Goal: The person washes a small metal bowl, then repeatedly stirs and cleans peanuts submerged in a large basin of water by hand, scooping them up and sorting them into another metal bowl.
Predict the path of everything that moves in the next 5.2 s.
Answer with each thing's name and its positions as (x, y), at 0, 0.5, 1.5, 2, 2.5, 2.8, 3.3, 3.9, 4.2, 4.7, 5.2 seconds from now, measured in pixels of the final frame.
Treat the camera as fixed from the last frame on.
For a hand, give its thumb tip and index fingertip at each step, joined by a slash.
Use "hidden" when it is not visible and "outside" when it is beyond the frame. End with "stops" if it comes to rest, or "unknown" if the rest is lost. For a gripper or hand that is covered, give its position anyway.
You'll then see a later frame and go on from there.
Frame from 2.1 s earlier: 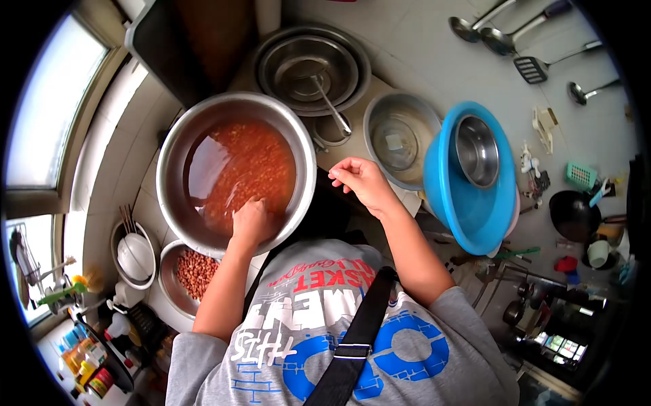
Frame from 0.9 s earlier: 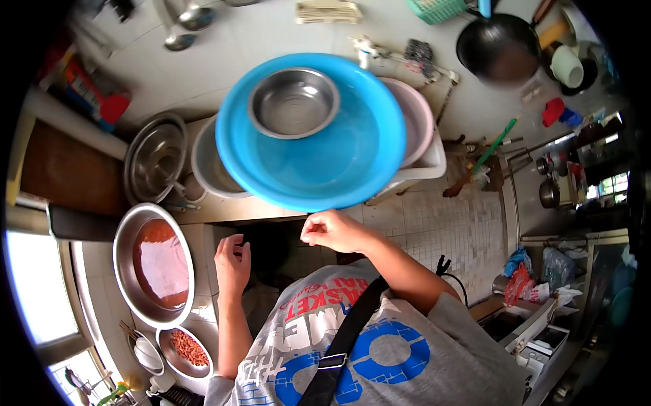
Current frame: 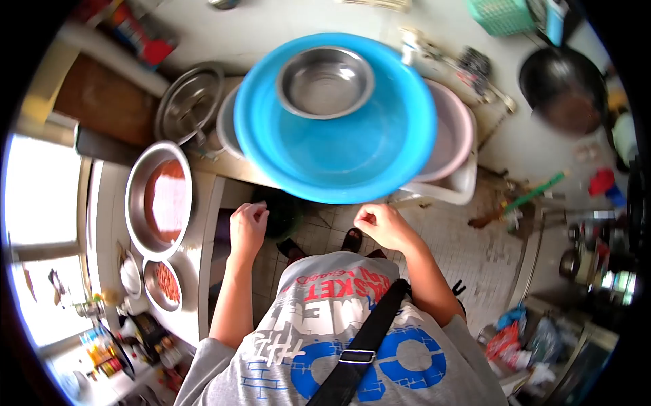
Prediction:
small steel bowl: (324, 82) (324, 82) (324, 82) (324, 82) (324, 82) (324, 82) (324, 82) (324, 82) (322, 79) (334, 100) (306, 108)
left hand: (267, 213)/(263, 205) (225, 282)/(211, 273) (209, 362)/(207, 363) (260, 382)/(259, 384) (229, 360)/(225, 361) (206, 339)/(201, 337) (194, 306)/(189, 300) (183, 161)/(193, 158) (277, 100)/(269, 102) (287, 99)/(293, 83) (256, 128)/(250, 129)
right hand: (358, 223)/(361, 222) (280, 246)/(285, 243) (184, 314)/(186, 311) (202, 337)/(203, 333) (154, 314)/(157, 320) (145, 290)/(144, 296) (157, 253)/(154, 256) (239, 221)/(240, 222) (283, 223)/(279, 227) (327, 222)/(323, 228) (313, 233)/(309, 239)

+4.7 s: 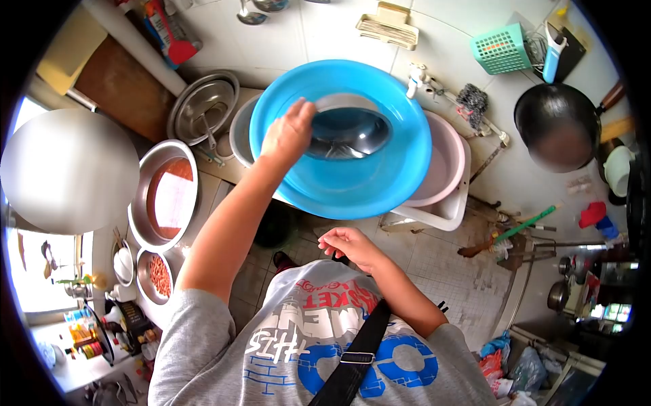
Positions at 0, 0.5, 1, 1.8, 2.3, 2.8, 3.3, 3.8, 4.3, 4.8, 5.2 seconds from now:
small steel bowl: (344, 128) (317, 133) (187, 262) outside outside outside outside outside outside (220, 263) (338, 133)
left hand: (303, 123)/(310, 110) (272, 145)/(266, 145) (175, 305)/(169, 289) outside outside outside outside outside outside (193, 329)/(197, 319) (300, 174)/(292, 186)
right hand: (325, 237)/(321, 242) (311, 246)/(308, 251) (250, 287)/(250, 292) outside outside outside outside outside outside (246, 320)/(253, 320) (260, 274)/(259, 248)

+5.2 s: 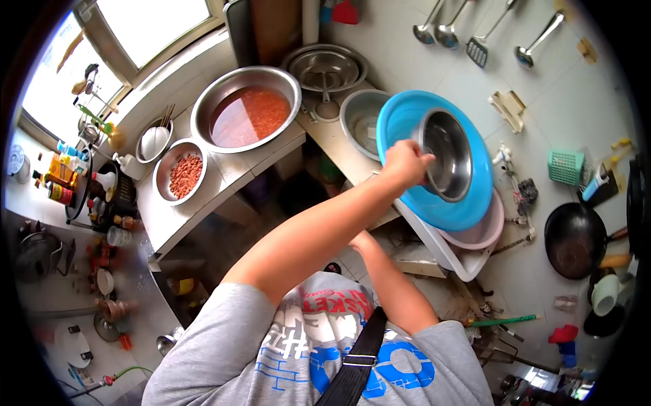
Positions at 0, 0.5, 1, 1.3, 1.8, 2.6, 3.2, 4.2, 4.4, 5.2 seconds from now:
left hand: (434, 159)/(421, 163) (351, 124)/(351, 118) (225, 118)/(221, 119) (239, 116)/(228, 122) (234, 118)/(231, 126) (210, 93)/(227, 92) (204, 96)/(221, 93) (145, 157)/(161, 162) (145, 157)/(160, 161) (239, 99)/(235, 104)
right hand: (319, 222)/(326, 202) (295, 165)/(299, 165) (266, 106)/(270, 107) (270, 111)/(283, 107) (268, 108)/(278, 112) (252, 81)/(239, 90) (247, 81)/(233, 91) (171, 135)/(175, 150) (181, 120)/(179, 133) (261, 95)/(267, 98)

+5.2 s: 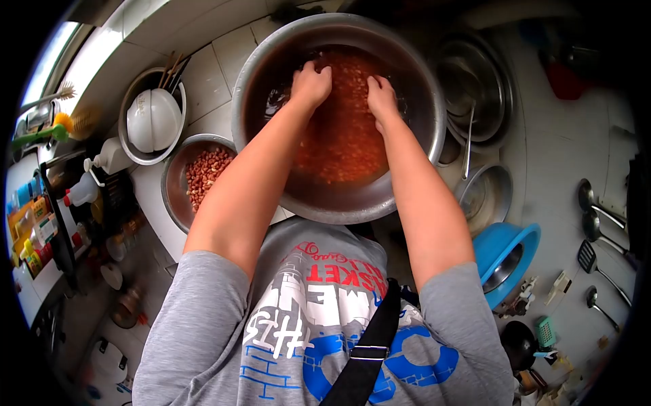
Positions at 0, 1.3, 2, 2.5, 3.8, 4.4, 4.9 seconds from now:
handful of peanuts: hidden hidden hidden hidden (347, 137) (339, 142) (292, 155)
left hand: (328, 69)/(314, 64) (248, 106)/(301, 115) (139, 215)/(172, 194) (129, 215)/(155, 197) (305, 96)/(343, 116) (289, 100)/(334, 118) (222, 121)/(278, 127)
right hand: (369, 77)/(372, 77) (379, 105)/(341, 111) (174, 177)/(179, 193) (204, 151)/(201, 171) (401, 116)/(371, 117) (396, 118)/(363, 118) (353, 111)/(315, 120)

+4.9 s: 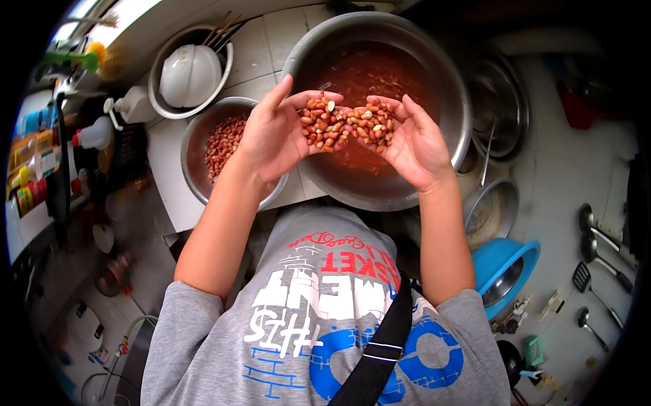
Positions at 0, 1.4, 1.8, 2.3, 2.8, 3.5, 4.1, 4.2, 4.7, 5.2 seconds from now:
handful of peanuts: (347, 124) (192, 183) (192, 174) (203, 172) (209, 169) (204, 173) (195, 182) (190, 186) hidden hidden
single peanut: hidden hidden (212, 164) (213, 200) (225, 221) (215, 235) (216, 228) (224, 219) (265, 183) (338, 186)
left hand: (288, 75)/(338, 95) (156, 173)/(186, 157) (155, 162)/(190, 145) (186, 156)/(204, 145) (193, 157)/(207, 144) (193, 179)/(201, 150) (184, 198)/(192, 152) (178, 198)/(191, 153) (164, 173)/(196, 154) (191, 164)/(203, 163)
right hand: (408, 97)/(373, 98) (214, 169)/(201, 161) (220, 168)/(215, 159) (217, 212)/(213, 191) (231, 229)/(215, 205) (226, 237)/(194, 221) (229, 214)/(193, 216) (240, 207)/(199, 208) (281, 174)/(240, 170) (349, 181)/(319, 172)

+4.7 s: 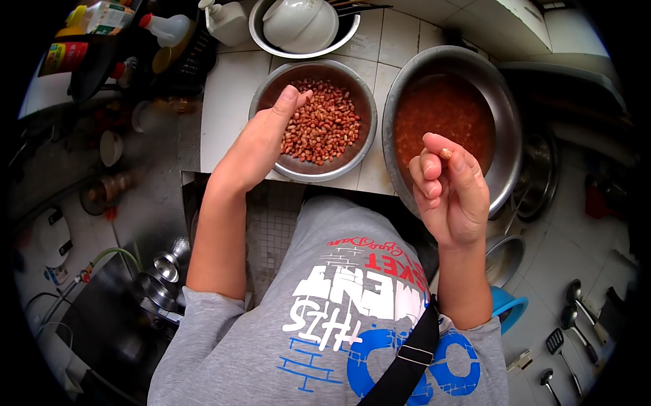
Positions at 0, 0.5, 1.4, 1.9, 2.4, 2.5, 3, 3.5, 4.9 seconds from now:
single peanut: (446, 153) (463, 184) hidden hidden hidden hidden hidden hidden hidden
handful of peanuts: hidden hidden hidden hidden hidden hidden hidden (495, 139) (437, 135)
left hand: (291, 88)/(308, 94) (303, 100)/(308, 106) (445, 264)/(450, 257) (445, 270)/(447, 265) (456, 204)/(459, 195) (447, 163)/(443, 146) (456, 91)/(442, 84) (492, 103)/(501, 123) (401, 91)/(434, 104)
right hand: (463, 153)/(426, 131) (473, 184)/(452, 167) (449, 262)/(448, 257) (452, 271)/(454, 269) (470, 235)/(471, 228) (478, 213)/(479, 204) (481, 125)/(473, 125) (519, 150)/(508, 134) (487, 135)/(461, 128)

